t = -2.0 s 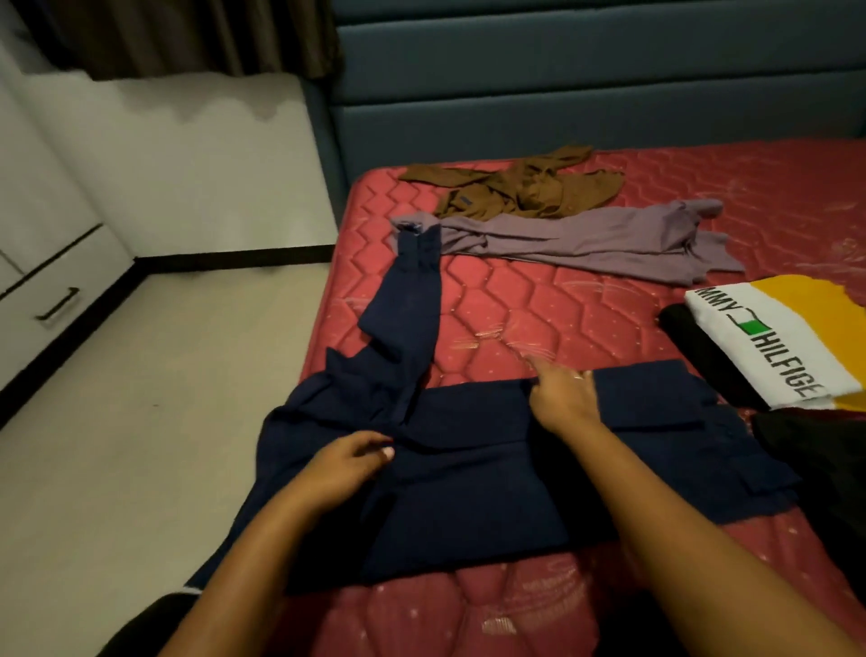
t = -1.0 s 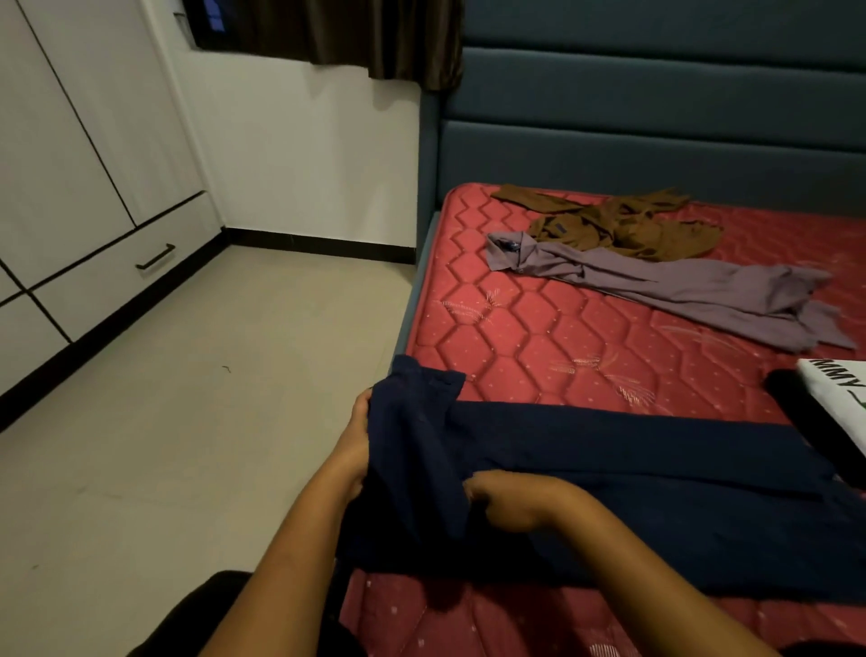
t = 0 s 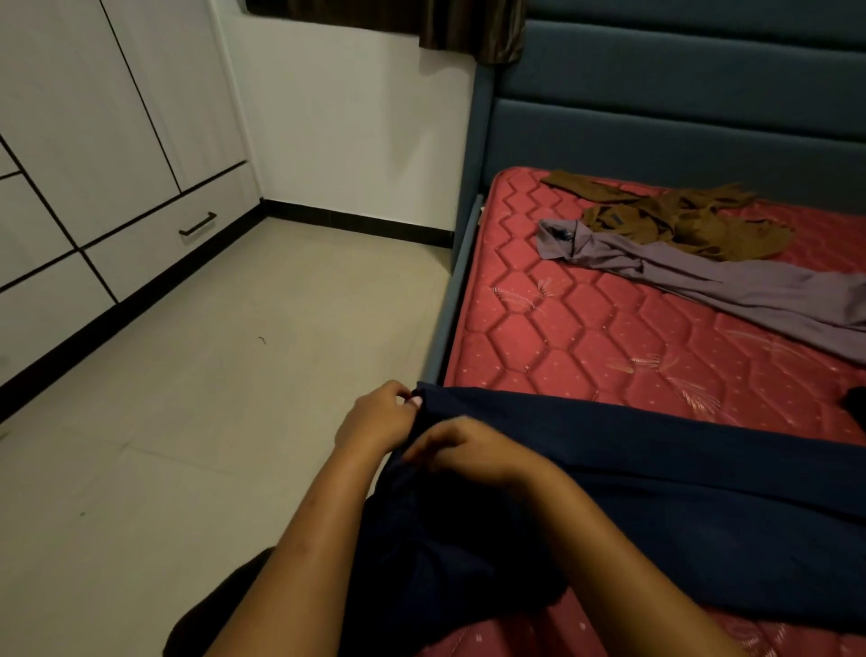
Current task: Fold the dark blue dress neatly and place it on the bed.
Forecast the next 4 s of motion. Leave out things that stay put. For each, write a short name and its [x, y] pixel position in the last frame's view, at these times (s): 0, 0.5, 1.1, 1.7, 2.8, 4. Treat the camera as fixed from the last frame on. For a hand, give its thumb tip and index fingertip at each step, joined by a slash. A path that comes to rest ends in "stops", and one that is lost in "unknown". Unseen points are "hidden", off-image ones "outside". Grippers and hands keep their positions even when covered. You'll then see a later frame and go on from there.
dark blue dress shirt: [616, 508] [620, 505] [624, 514] [659, 527] [665, 527] [650, 514]
left hand: [419, 388]/[410, 400] [414, 408]/[418, 407] [610, 473]/[600, 430] [694, 492]/[679, 444] [347, 581]/[352, 536] [611, 549]/[632, 481]
right hand: [454, 455]/[418, 447] [497, 409]/[494, 382] [704, 456]/[703, 423] [775, 447]/[817, 431] [515, 529]/[508, 499] [793, 479]/[790, 436]

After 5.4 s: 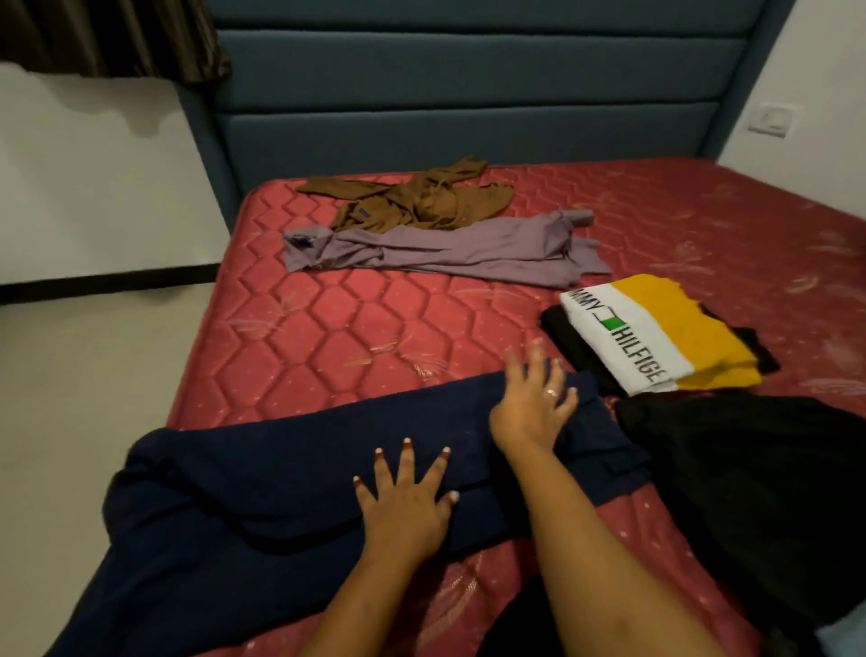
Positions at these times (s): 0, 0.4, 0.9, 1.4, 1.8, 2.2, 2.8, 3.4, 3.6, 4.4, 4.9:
dark blue dress shirt: [359, 494] [348, 488] [351, 486] [386, 481] [389, 482] [382, 484] [367, 491] [342, 511] [365, 498] [358, 483] [353, 486]
left hand: [444, 477]/[436, 435] [445, 443]/[424, 401] [450, 445]/[421, 397] [386, 410]/[376, 402] [395, 417]/[378, 385] [396, 422]/[364, 392] [310, 432]/[271, 410] [302, 439]/[284, 404] [355, 439]/[334, 409] [465, 441]/[430, 400] [462, 439]/[429, 404]
right hand: [498, 409]/[503, 355] [443, 410]/[449, 381] [508, 409]/[505, 380] [515, 397]/[524, 382] [500, 393]/[516, 361] [496, 386]/[515, 359] [415, 409]/[425, 378] [310, 462]/[314, 422] [379, 430]/[376, 399] [539, 382]/[580, 368] [536, 407]/[570, 397]

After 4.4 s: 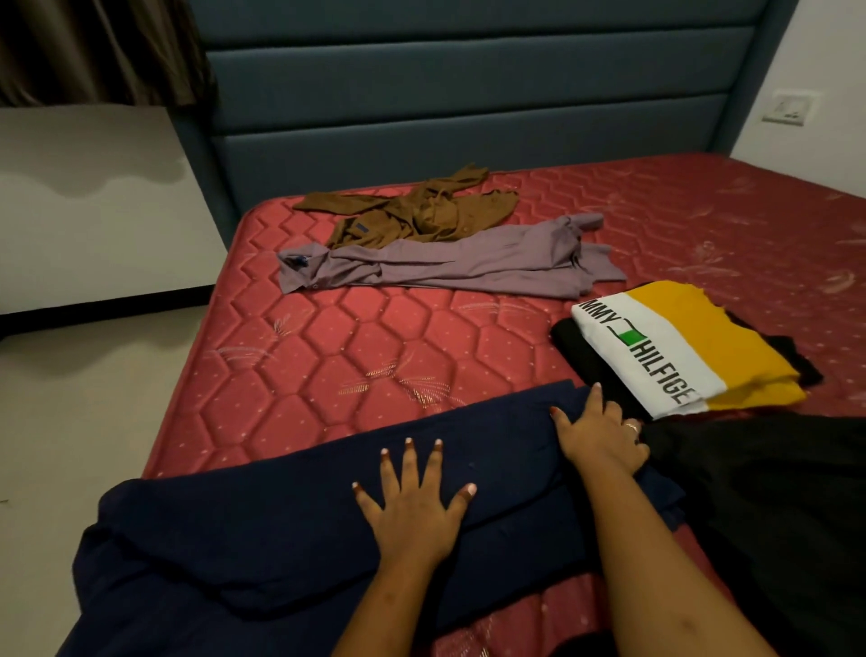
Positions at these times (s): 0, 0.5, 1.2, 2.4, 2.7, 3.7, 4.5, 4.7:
dark blue dress shirt: [359, 535] [353, 538] [274, 568] [295, 570] [296, 572] [269, 576] [281, 577] [286, 572]
left hand: [476, 489]/[436, 435] [474, 481]/[436, 439] [368, 447]/[374, 459] [443, 542]/[401, 483] [444, 537]/[399, 480] [392, 489]/[382, 460] [406, 490]/[389, 473] [403, 495]/[391, 491]
right hand: [558, 408]/[603, 390] [556, 438]/[594, 423] [380, 522]/[365, 462] [450, 417]/[447, 410] [451, 413]/[447, 409] [374, 480]/[381, 404] [415, 433]/[421, 396] [416, 441]/[424, 407]

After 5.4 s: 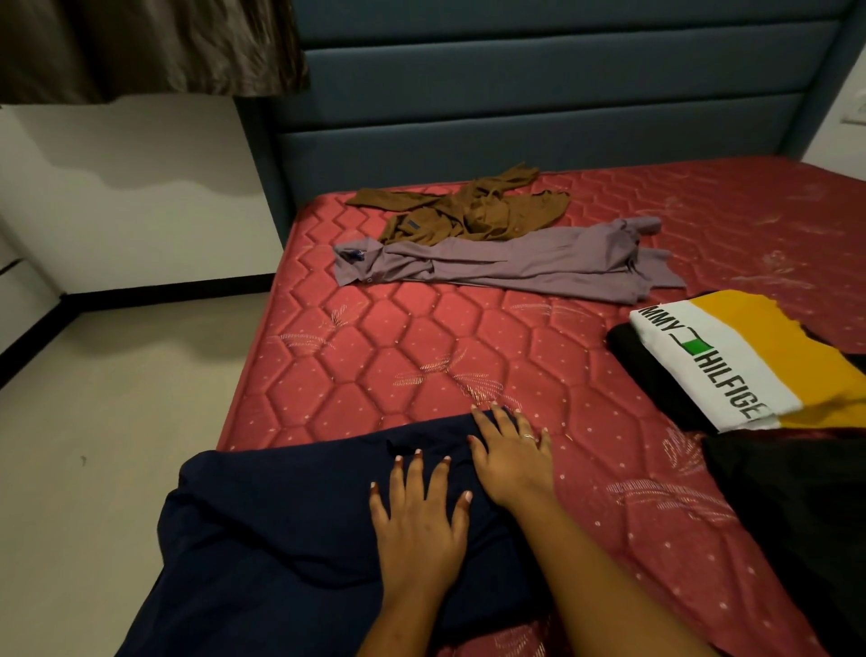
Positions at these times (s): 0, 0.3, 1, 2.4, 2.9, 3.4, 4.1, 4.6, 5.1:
dark blue dress shirt: [345, 542] [342, 542] [345, 546] [341, 534] [338, 546] [350, 538] [411, 523] [396, 519] [402, 528]
left hand: [464, 498]/[444, 480] [466, 501]/[445, 482] [465, 501]/[444, 476] [466, 493]/[444, 488] [475, 519]/[404, 446] [467, 500]/[394, 438] [389, 430]/[408, 417] [371, 485]/[349, 439] [421, 507]/[411, 442]
right hand: [474, 434]/[478, 402] [474, 434]/[478, 403] [475, 433]/[477, 401] [483, 440]/[492, 408] [485, 448]/[501, 416] [535, 461]/[523, 406] [425, 439]/[412, 354] [409, 481]/[411, 422] [407, 518]/[402, 488]

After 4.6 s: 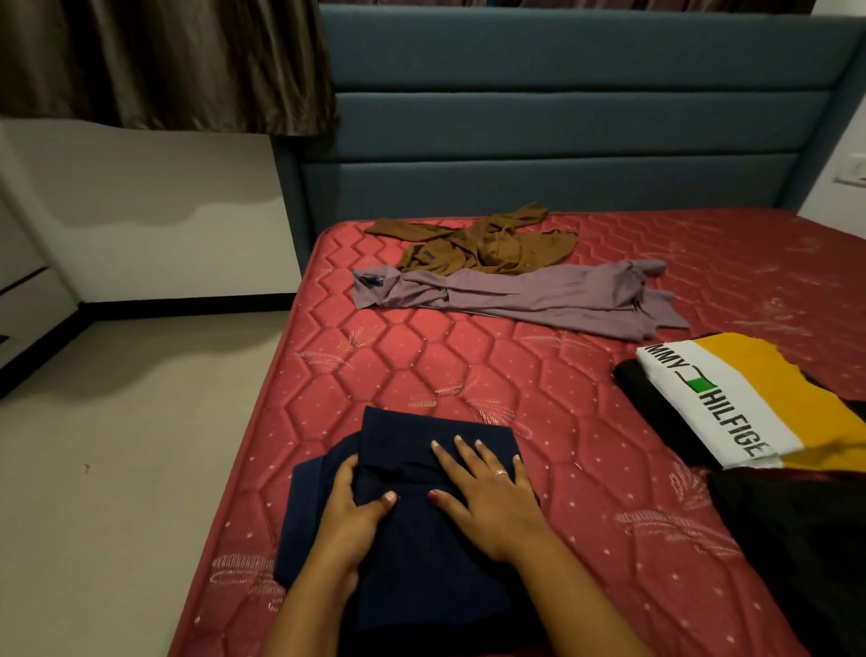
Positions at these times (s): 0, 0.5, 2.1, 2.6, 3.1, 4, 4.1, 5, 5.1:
dark blue dress shirt: [413, 535] [417, 545] [448, 434] [458, 505] [461, 504] [453, 506] [452, 503] [519, 464] [539, 466]
left hand: [390, 500]/[370, 454] [440, 522]/[429, 460] unknown
right hand: [429, 497]/[429, 441] [421, 536]/[415, 508] [385, 417]/[379, 370] [407, 510]/[400, 455] [404, 525]/[406, 497] [485, 505]/[523, 445] [481, 501]/[521, 440] [582, 445]/[588, 360] [600, 443]/[613, 363]

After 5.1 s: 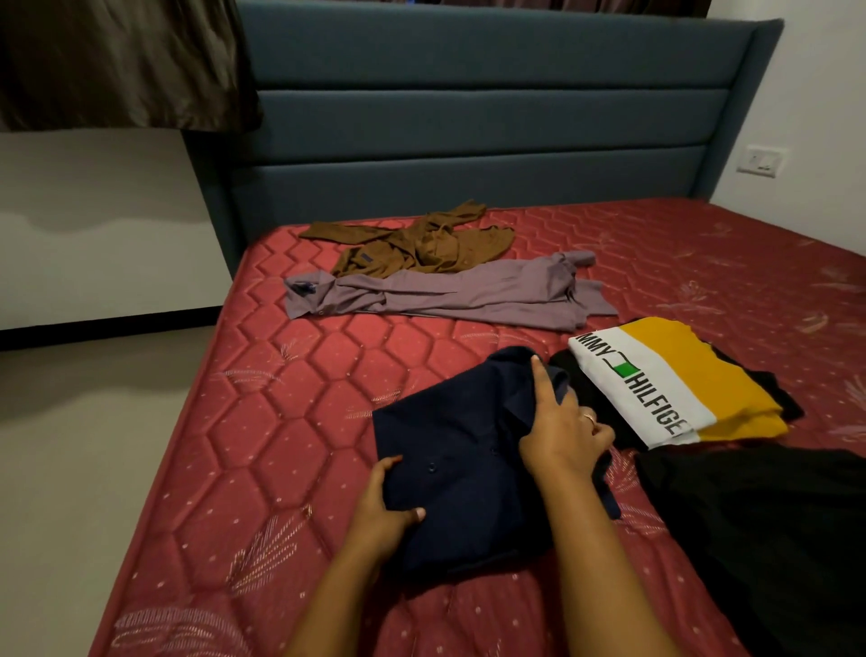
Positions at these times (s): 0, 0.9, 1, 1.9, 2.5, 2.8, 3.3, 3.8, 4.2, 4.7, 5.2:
dark blue dress shirt: [474, 467] [479, 472] [477, 475] [473, 472] [472, 470] [471, 453] [490, 458] [497, 459] [495, 460] [494, 465] [488, 450]
left hand: [417, 522]/[405, 467] [415, 521]/[404, 465] [416, 521]/[404, 465] [413, 524]/[403, 465] [413, 525]/[404, 466] [425, 511]/[412, 461] [451, 475]/[429, 433] [464, 476]/[435, 439] [451, 449]/[432, 419] [447, 443]/[412, 412] [447, 465]/[419, 438]
right hand: [531, 438]/[538, 358] [459, 451]/[476, 406] [522, 428]/[553, 395] [501, 463]/[552, 425] [506, 475]/[549, 418] [539, 430]/[539, 367] [498, 434]/[516, 386] [454, 443]/[450, 411] [467, 425]/[467, 389] [454, 416]/[490, 388] [540, 456]/[605, 455]

